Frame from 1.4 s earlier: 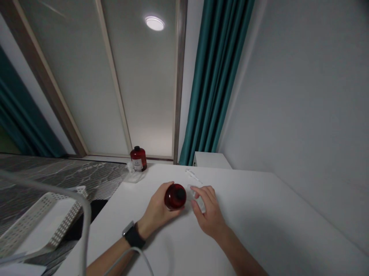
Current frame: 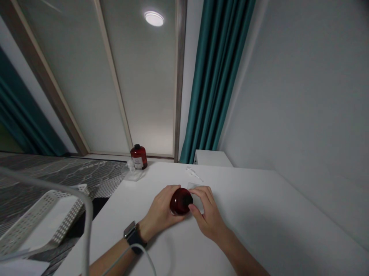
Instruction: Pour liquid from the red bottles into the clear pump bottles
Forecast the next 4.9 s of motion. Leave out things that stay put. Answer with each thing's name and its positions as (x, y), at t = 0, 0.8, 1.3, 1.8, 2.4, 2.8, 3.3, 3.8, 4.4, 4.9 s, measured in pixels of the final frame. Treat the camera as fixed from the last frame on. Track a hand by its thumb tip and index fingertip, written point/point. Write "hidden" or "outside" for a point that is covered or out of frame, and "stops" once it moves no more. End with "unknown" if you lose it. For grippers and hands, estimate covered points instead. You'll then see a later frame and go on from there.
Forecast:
red bottle: (180, 202) (180, 201) (181, 204) (180, 203) (180, 203) (181, 204) (179, 202) (179, 202) (170, 191) (168, 191)
black bottle cap: (187, 200) (187, 200) (189, 205) (188, 202) (189, 203) (189, 206) (188, 203) (189, 204) (202, 190) (211, 189)
left hand: (185, 211)/(182, 188) (186, 210)/(181, 188) (186, 214)/(185, 191) (186, 213)/(183, 188) (186, 214)/(184, 189) (186, 214)/(185, 190) (186, 212)/(184, 188) (185, 212)/(184, 188) (177, 196)/(171, 178) (175, 194)/(169, 177)
right hand: (191, 204)/(188, 193) (192, 205)/(188, 193) (183, 210)/(183, 201) (193, 211)/(185, 195) (191, 207)/(187, 193) (189, 210)/(182, 199) (191, 208)/(181, 197) (192, 209)/(182, 201) (203, 193)/(201, 191) (211, 190)/(211, 192)

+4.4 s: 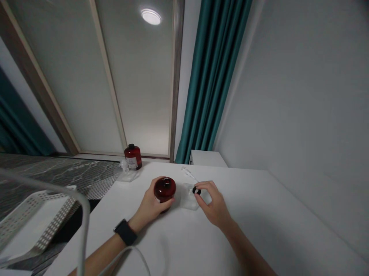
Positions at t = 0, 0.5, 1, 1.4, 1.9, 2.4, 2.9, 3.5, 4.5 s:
red bottle: (165, 192) (163, 192) (163, 192) (163, 192) (166, 191) (167, 191) (172, 186) (184, 176) (184, 175)
black bottle cap: (197, 190) (206, 189) stops
clear square pump bottle: (189, 197) (189, 197) (189, 197) (187, 201) (186, 201) (184, 210) (182, 212) (184, 202) (185, 200)
left hand: (171, 197)/(165, 178) (169, 195)/(164, 177) (169, 194)/(163, 177) (168, 196)/(162, 177) (169, 195)/(163, 174) (168, 193)/(166, 172) (168, 188)/(171, 171) (181, 179)/(186, 165) (182, 180)/(186, 165)
right hand: (198, 193)/(196, 191) (206, 190)/(205, 192) (208, 184)/(205, 181) (189, 200)/(191, 181) (184, 209)/(185, 188) (183, 218)/(183, 197) (181, 224)/(183, 199) (184, 212)/(185, 193) (186, 182)/(185, 166)

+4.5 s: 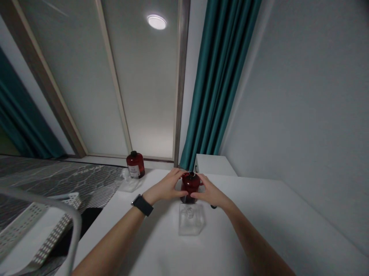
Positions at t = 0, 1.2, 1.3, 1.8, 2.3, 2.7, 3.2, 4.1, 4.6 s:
red bottle: (190, 187) (189, 182) (189, 183) (190, 184) (191, 184) (194, 184) (194, 190) (199, 201) (213, 223)
clear square pump bottle: (191, 219) (191, 219) (191, 219) (191, 219) (191, 219) (191, 219) (183, 218) (177, 210) (180, 217)
left hand: (187, 193)/(192, 175) (186, 194)/(190, 174) (187, 195)/(190, 174) (186, 188)/(189, 174) (189, 196)/(190, 170) (184, 212)/(184, 191) (178, 231)/(178, 209) (176, 228)/(173, 196) (179, 231)/(177, 200)
right hand: (192, 195)/(191, 176) (195, 181)/(190, 174) (194, 183)/(190, 175) (194, 184)/(189, 176) (188, 197)/(190, 174) (187, 192)/(193, 174) (188, 193)/(196, 174) (192, 203)/(199, 181) (206, 226)/(212, 199)

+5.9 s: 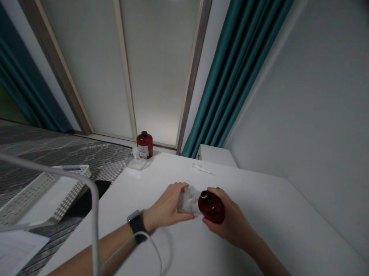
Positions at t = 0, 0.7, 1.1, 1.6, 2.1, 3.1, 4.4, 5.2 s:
red bottle: (212, 208) (218, 219) (217, 221) (219, 220) (218, 218) (214, 217) stops
clear square pump bottle: (190, 202) (194, 209) (193, 210) (193, 211) (193, 211) (191, 211) (188, 212) (190, 214)
left hand: (192, 217)/(189, 188) (196, 230)/(196, 194) (195, 231)/(196, 195) (197, 233)/(196, 197) (196, 232)/(195, 198) (192, 232)/(189, 202) (190, 234)/(185, 204) (191, 235)/(187, 205)
right hand: (208, 219)/(206, 191) (220, 236)/(205, 204) (220, 237)/(203, 208) (221, 238)/(203, 207) (221, 236)/(201, 204) (218, 239)/(198, 205) (215, 238)/(195, 204) (217, 240)/(196, 206)

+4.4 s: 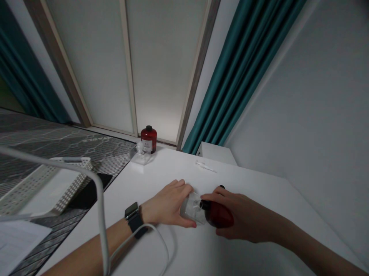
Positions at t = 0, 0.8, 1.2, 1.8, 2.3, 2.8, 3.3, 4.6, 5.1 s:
left hand: (195, 229)/(190, 200) (196, 230)/(192, 201) (197, 231)/(194, 202) (198, 231)/(193, 203) (199, 232)/(195, 203) (200, 233)/(196, 204) (201, 235)/(197, 203) (201, 235)/(195, 204) (197, 238)/(198, 199)
right hand: (221, 234)/(201, 201) (223, 236)/(202, 202) (224, 237)/(203, 203) (227, 237)/(204, 205) stops

